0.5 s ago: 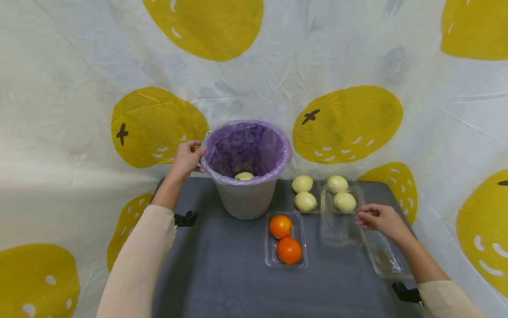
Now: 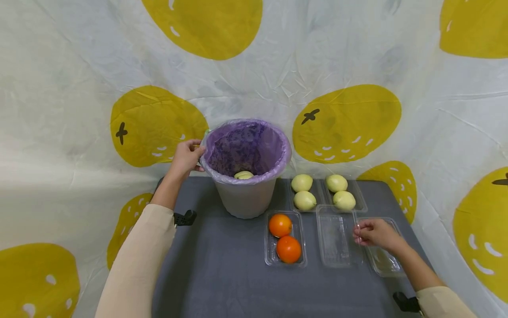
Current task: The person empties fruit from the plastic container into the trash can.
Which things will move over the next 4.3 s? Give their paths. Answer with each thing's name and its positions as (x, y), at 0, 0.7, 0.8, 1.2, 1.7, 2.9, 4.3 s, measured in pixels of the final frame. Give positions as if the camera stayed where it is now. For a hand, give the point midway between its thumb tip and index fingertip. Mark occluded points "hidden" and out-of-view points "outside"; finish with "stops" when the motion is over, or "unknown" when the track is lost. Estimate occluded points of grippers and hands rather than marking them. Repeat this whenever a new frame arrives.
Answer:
clear plastic container: (339, 236) (338, 247) (338, 248) (338, 249) (341, 251) stops
right hand: (361, 234) (362, 244) (362, 246) (363, 247) (364, 241) (314, 230) (306, 237)

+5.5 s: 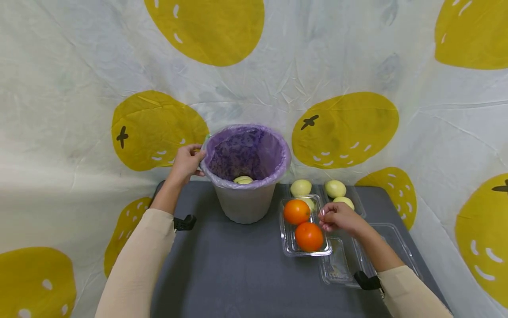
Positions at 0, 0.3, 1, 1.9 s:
clear plastic container: (305, 226) (310, 217) (323, 190) (311, 147)
orange: (296, 212) (301, 202) (313, 176) (303, 135)
orange: (309, 237) (314, 228) (326, 202) (313, 156)
right hand: (325, 220) (331, 211) (346, 183) (336, 141)

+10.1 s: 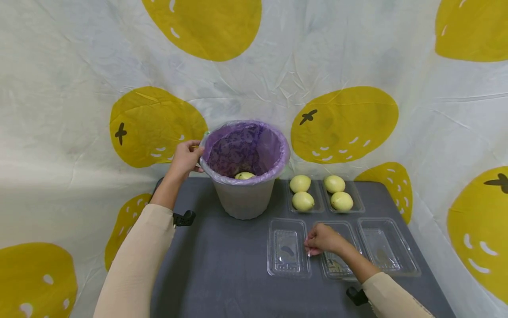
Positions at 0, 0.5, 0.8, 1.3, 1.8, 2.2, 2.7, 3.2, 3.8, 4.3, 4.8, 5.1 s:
right hand: (312, 248) (318, 239) (325, 227) (341, 205) (360, 190) (368, 186) (367, 190) (364, 189) (360, 198) (363, 197) (366, 194) (366, 191)

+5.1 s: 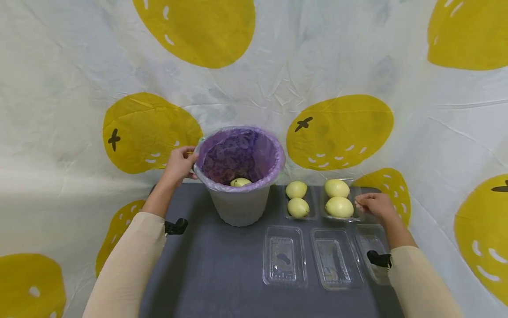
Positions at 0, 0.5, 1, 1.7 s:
clear plastic container: (341, 201) (340, 200) (332, 192) (327, 176)
pale yellow lemon: (337, 188) (335, 187) (325, 179) (317, 161)
pale yellow lemon: (339, 208) (338, 208) (329, 200) (323, 184)
right hand: (363, 200) (361, 197) (352, 189) (347, 171)

